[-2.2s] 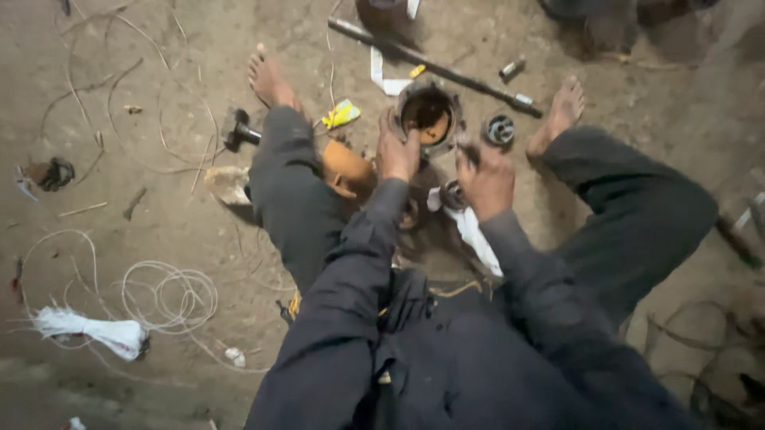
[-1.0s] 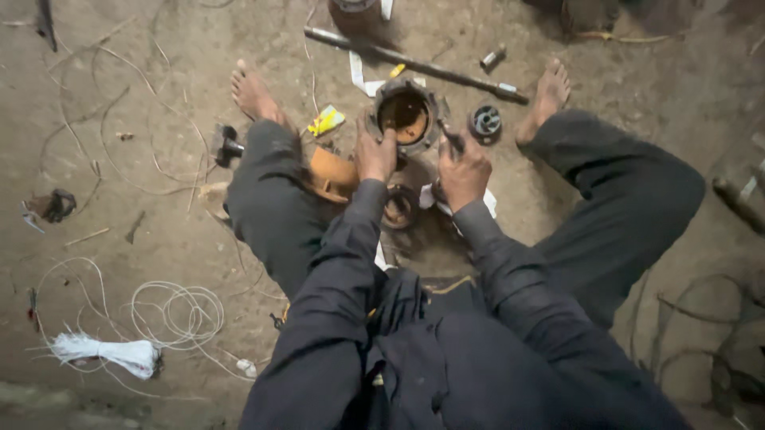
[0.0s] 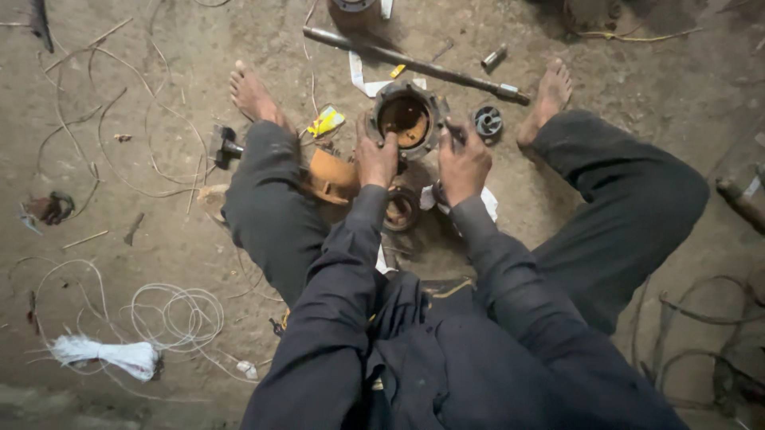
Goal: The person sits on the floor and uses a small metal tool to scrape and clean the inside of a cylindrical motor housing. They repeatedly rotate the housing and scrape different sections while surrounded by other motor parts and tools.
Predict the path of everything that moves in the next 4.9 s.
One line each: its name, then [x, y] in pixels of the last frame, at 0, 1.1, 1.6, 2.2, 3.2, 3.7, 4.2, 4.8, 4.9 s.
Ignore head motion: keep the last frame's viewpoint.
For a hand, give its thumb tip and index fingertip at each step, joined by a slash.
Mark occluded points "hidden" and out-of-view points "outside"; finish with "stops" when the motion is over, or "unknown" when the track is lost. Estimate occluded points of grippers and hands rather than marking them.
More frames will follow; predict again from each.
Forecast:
rusty cylindrical motor housing: [404, 119] [404, 119] [406, 125] [415, 125] stops
small metal scraper tool: [454, 133] [456, 134] [487, 137] [453, 118] [448, 104] [446, 103] [439, 104] stops
left hand: [391, 133]/[361, 111] [396, 133]/[360, 108] [387, 136]/[372, 101] [396, 130]/[376, 105] stops
right hand: [446, 135]/[456, 129] [447, 134]/[457, 127] [474, 155]/[479, 132] [466, 113]/[457, 104] [456, 119]/[437, 99] [464, 116]/[439, 96] [455, 124]/[433, 106] [455, 116]/[434, 100] [448, 120]/[430, 102]

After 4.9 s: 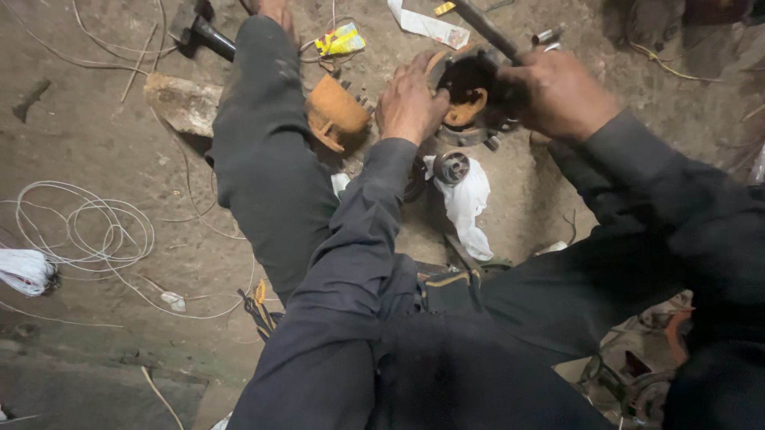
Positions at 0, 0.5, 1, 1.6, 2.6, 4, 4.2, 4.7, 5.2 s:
small metal scraper tool: [509, 84] [510, 106] [493, 118] [470, 125] [538, 120] [499, 158] [498, 151] stops
left hand: [443, 90]/[428, 47] [443, 97]/[427, 53] [442, 94]/[429, 52] [444, 95]/[429, 53] [440, 88]/[424, 46] [443, 150]/[448, 129] [446, 148]/[449, 129] [447, 160]/[449, 133] [447, 144]/[448, 134]
right hand: [509, 103]/[499, 74] [515, 117]/[522, 97] [497, 125]/[500, 92] [476, 131]/[485, 108] [531, 129]/[549, 119] [487, 166]/[496, 136] [488, 161]/[497, 133] [490, 157]/[497, 134] [493, 155]/[500, 129]

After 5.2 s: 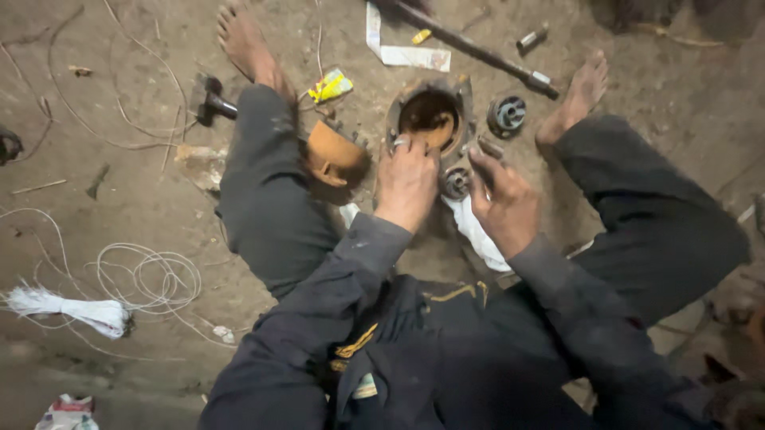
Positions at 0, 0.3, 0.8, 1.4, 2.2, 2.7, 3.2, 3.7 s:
rusty cylindrical motor housing: [428, 121] [428, 119] [432, 115] [429, 119] [434, 117] [433, 114] [434, 113] [436, 100]
small metal scraper tool: [479, 168] [479, 163] [494, 157] [490, 163] [483, 167] [486, 161] [484, 152] [486, 135]
left hand: [429, 167]/[429, 157] [429, 168]/[431, 156] [435, 163]/[438, 142] [428, 171]/[436, 145] [433, 169]/[437, 152] [434, 164]/[438, 147] [434, 160]/[439, 145] [430, 159]/[430, 154]
right hand: [472, 172]/[473, 147] [472, 163]/[474, 145] [480, 160]/[486, 143] [476, 167]/[477, 147] [474, 158]/[479, 140] [476, 156]/[483, 137] stops

